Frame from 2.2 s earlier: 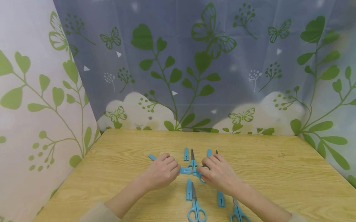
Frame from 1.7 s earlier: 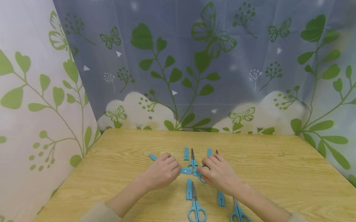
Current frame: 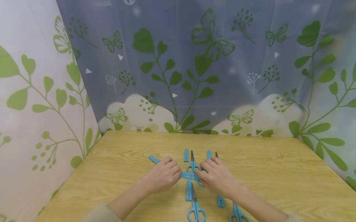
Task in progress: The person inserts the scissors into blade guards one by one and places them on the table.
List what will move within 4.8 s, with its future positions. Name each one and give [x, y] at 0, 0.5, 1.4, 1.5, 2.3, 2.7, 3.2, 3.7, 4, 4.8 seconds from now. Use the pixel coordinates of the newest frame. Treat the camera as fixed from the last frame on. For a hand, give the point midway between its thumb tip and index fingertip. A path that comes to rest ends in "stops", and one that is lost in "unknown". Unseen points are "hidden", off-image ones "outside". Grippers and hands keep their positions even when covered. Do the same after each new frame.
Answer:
blue-handled scissors: [196, 178] [190, 178] [163, 183] [161, 184] [152, 190] [151, 189] [152, 194] stops
blue blade guard: [184, 175] [182, 176] [155, 178] [153, 180] [146, 184] [145, 183] [139, 182] stops
left hand: [181, 170] [177, 169] [156, 176] [154, 177] [148, 181] [148, 180] [154, 173] [161, 168] [168, 167] [183, 177]
right hand: [197, 173] [192, 173] [172, 186] [170, 188] [162, 192] [162, 189] [167, 178] [177, 169] [182, 168] [193, 179]

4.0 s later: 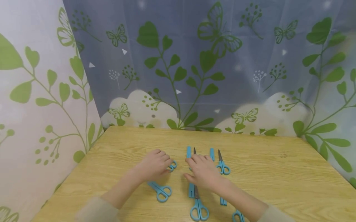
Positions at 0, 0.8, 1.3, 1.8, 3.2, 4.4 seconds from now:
blue-handled scissors: [198, 202] [198, 202] [198, 202] [198, 204] [207, 198] [214, 191]
left hand: [171, 164] [185, 174] [189, 179] [191, 181] [188, 183] [190, 180]
right hand: [186, 165] [196, 176] [196, 191] [195, 194] [208, 194] [215, 186]

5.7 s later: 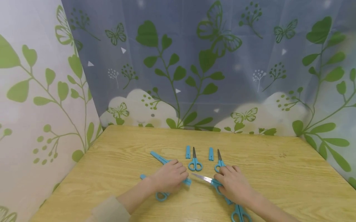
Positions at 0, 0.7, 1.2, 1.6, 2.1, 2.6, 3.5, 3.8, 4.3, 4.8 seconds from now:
blue-handled scissors: [215, 183] [215, 182] [213, 181] [213, 181] [211, 181] [210, 181] [207, 181] [207, 181] [206, 181] [206, 178]
blue blade guard: [187, 182] [183, 175] [183, 173] [184, 172] [186, 173] [187, 173] [191, 176] [191, 177] [190, 177] [190, 174]
left hand: [182, 176] [180, 170] [178, 169] [179, 168] [181, 169] [183, 169] [187, 172] [187, 173] [187, 173] [187, 170]
right hand: [215, 180] [215, 178] [214, 179] [213, 178] [212, 179] [211, 179] [208, 178] stops

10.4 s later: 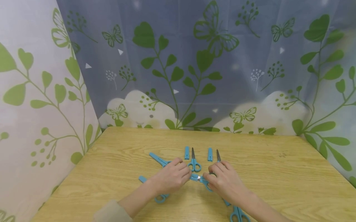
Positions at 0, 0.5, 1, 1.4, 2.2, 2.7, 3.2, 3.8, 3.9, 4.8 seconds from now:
blue-handled scissors: [204, 180] [204, 181] [204, 181] [204, 181] [204, 183] [202, 183] [199, 191] [197, 197] stops
blue blade guard: [193, 177] [194, 178] [194, 178] [194, 178] [195, 179] [193, 179] [191, 186] [189, 192] [188, 192] [182, 188]
left hand: [190, 171] [190, 172] [191, 172] [190, 172] [191, 173] [189, 173] [185, 178] [182, 184] [182, 184] [184, 162]
right hand: [206, 177] [207, 176] [206, 177] [206, 177] [205, 178] [202, 179] [200, 187] [198, 195] [198, 196] [199, 169]

